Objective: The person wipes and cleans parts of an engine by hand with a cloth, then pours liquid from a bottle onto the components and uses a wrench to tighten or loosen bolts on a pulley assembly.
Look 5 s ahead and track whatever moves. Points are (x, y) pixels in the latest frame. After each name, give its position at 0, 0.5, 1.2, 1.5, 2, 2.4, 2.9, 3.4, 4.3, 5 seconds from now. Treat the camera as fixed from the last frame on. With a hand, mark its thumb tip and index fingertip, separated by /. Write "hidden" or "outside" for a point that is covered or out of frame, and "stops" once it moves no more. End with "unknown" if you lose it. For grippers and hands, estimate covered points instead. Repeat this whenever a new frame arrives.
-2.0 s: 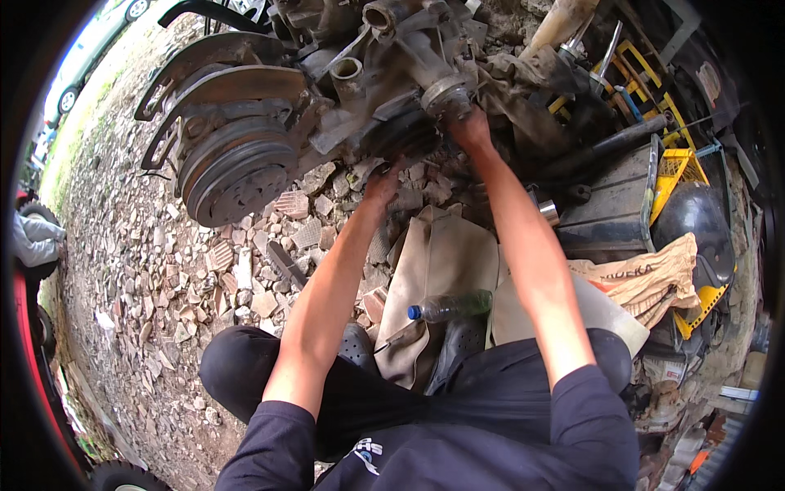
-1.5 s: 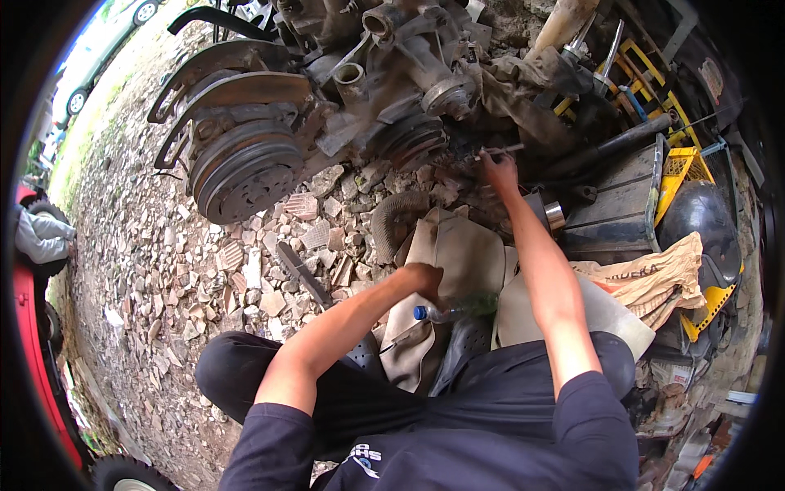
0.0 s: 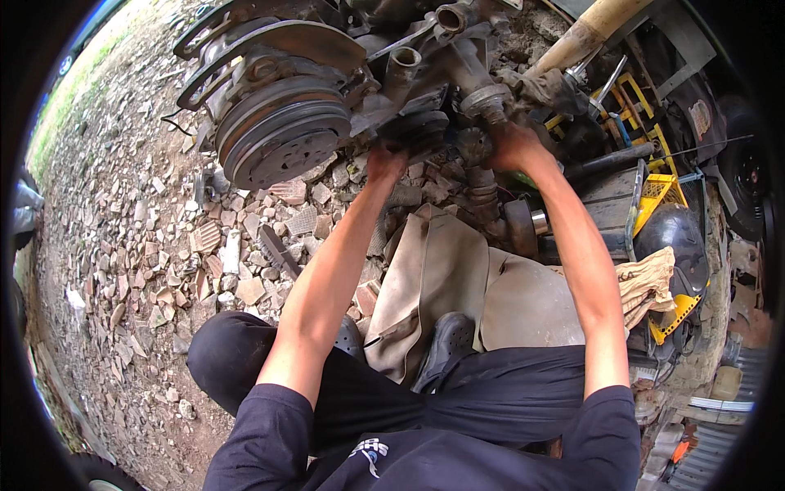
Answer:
clear plastic bottle with blue cap: (503, 157) (484, 138) (477, 142) (479, 144) (473, 144) (466, 248) stops
slim metal wrench: hidden hidden hidden hidden hidden hidden (488, 134) (464, 124) (469, 131) (479, 134)
left hand: (406, 147)/(395, 142) (407, 156)/(398, 158) (400, 162)/(400, 158) (406, 165)/(404, 159) (409, 146)/(402, 153) (416, 139)/(404, 148) (429, 143)/(409, 140) (416, 183)/(390, 140) (413, 172)/(407, 138) (410, 169)/(397, 142)
right hand: (488, 165)/(486, 129) (486, 155)/(483, 123) (481, 161)/(475, 123) (483, 159)/(481, 121) (474, 169)/(482, 136) (463, 251)/(464, 227) (464, 130)/(459, 134) (452, 128)/(453, 121) (454, 134)/(454, 133) (457, 137)/(457, 135)

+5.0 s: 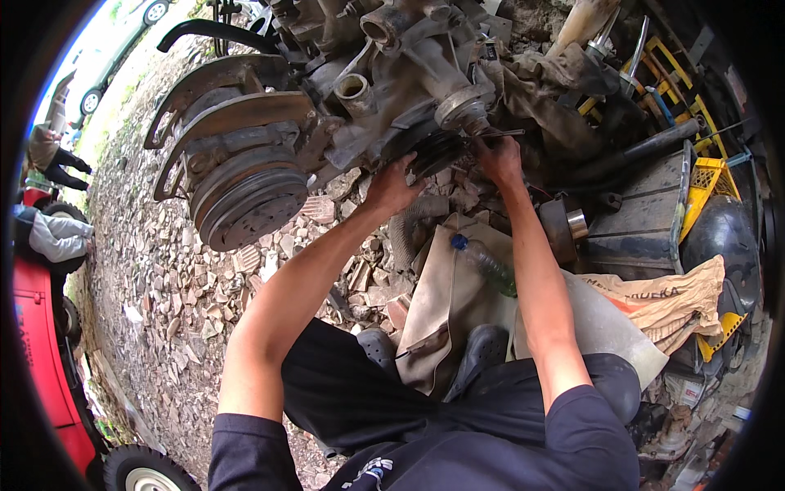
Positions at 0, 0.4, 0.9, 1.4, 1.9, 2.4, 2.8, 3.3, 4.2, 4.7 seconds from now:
slim metal wrench: (495, 134) (500, 127) (488, 129) (486, 129) (499, 130) (469, 130) (485, 134) (495, 129) (499, 129) (502, 128)
left hand: (426, 181)/(411, 153) (429, 189)/(415, 155) (428, 191)/(414, 157) (436, 205)/(418, 172) stops
right hand: (470, 140)/(472, 138) (469, 139)/(468, 139) (453, 134)/(461, 135) (456, 130)/(468, 127) (472, 136)/(475, 137) (454, 135)/(455, 135) (462, 138)/(465, 137) (466, 141)/(470, 140) (471, 139)/(474, 136) (480, 134)/(486, 130)

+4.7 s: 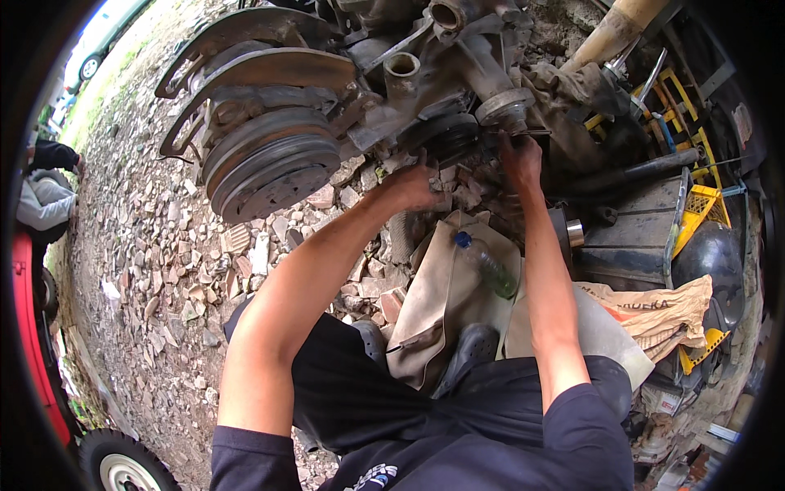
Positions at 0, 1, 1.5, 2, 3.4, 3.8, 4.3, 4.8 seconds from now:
slim metal wrench: (518, 133) (490, 146) (467, 168) (486, 171) (510, 138) (501, 136) (506, 134) (520, 139)
left hand: (447, 199)/(432, 167) (419, 185)/(415, 170) (421, 166)/(406, 170) (409, 191)/(404, 185) (421, 195)/(387, 205) (417, 199)/(385, 205) (420, 188)/(396, 191) (435, 137)/(430, 143)
right hand: (495, 135)/(501, 132) (474, 150)/(473, 144) (456, 167)/(457, 158) (467, 164)/(468, 156) (482, 141)/(484, 135) (482, 135)/(483, 130) (478, 140)/(481, 132) (499, 140)/(501, 139)

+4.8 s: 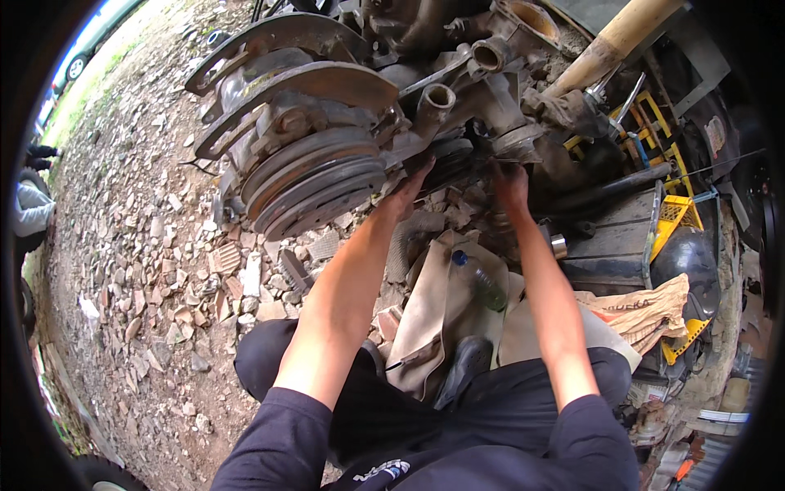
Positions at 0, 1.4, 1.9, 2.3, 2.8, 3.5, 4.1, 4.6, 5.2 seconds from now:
slim metal wrench: (507, 161) (498, 169) (507, 161) (520, 160) (506, 159) (501, 164) (491, 150) (523, 167) (492, 153)
left hand: (427, 159)/(418, 165) (422, 166)/(432, 168) (442, 160)/(415, 169) (451, 159)/(412, 167) (454, 161)/(428, 164) (439, 155)/(412, 160) (456, 178)/(418, 169) (458, 180)/(416, 171) (451, 178)/(420, 169)
right hand: (487, 162)/(488, 160) (481, 166)/(482, 164) (480, 167)/(483, 167) (495, 163)/(495, 164) (482, 165)/(482, 166) (483, 161)/(486, 164) (468, 150)/(470, 143) (498, 165)/(493, 165) (470, 163)/(469, 159)

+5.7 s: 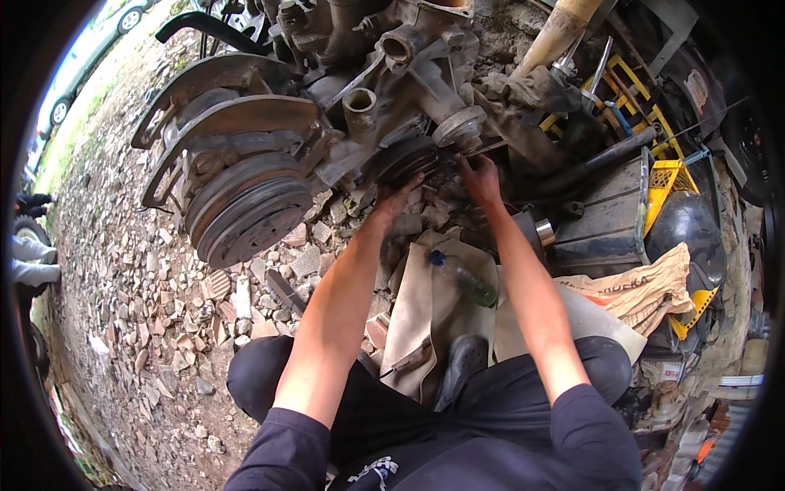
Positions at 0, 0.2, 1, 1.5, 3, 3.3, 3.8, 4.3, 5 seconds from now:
clear plastic bottle with blue cap: (465, 280) (465, 280) (465, 280) (465, 280) (465, 280) (465, 280) (465, 280) (459, 286) (484, 215)
slim metal wrench: (478, 151) (475, 149) (473, 152) (480, 131) (489, 161) (467, 152) (497, 169) (467, 281) (486, 205)
left hand: (422, 177)/(401, 171) (423, 176)/(407, 166) (417, 177)/(394, 172) (412, 176)/(392, 178) (401, 169)/(385, 177) (402, 166)/(390, 174) (373, 182)/(367, 197) (372, 181)/(360, 182) (395, 179)/(374, 172)
right hand: (458, 156)/(461, 157) (453, 156)/(451, 158) (455, 161)/(460, 162) (452, 144)/(454, 146) (465, 152)/(463, 153) (440, 157)/(439, 158) (478, 171)/(477, 164) (453, 288)/(469, 261) (473, 211)/(483, 180)

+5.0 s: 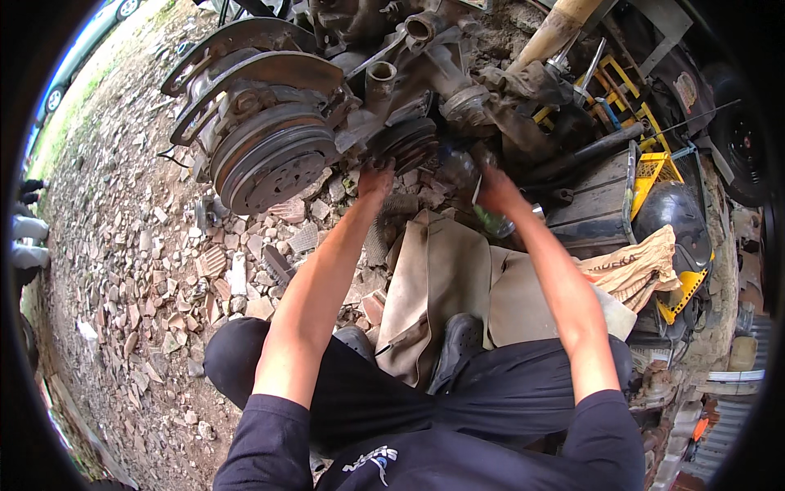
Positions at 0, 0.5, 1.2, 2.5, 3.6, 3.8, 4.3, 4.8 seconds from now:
clear plastic bottle with blue cap: (477, 194) (480, 145) (474, 138) (472, 144) (470, 248) stops
slim metal wrench: (478, 187) hidden hidden hidden (483, 146) (489, 146) (464, 129) (462, 137)
left hand: (391, 161)/(371, 155) (393, 159)/(380, 161) (395, 164)/(391, 165) (395, 163)/(384, 168) (405, 144)/(385, 154) (415, 144)/(390, 151) (407, 146)/(382, 157) (406, 149)/(384, 169)
right hand: (466, 192)/(476, 164) (486, 160)/(485, 136) (484, 144)/(487, 138) (483, 155)/(472, 130) (485, 139)/(474, 146) (472, 142)/(466, 155) (434, 139)/(436, 134) (435, 140)/(437, 133)

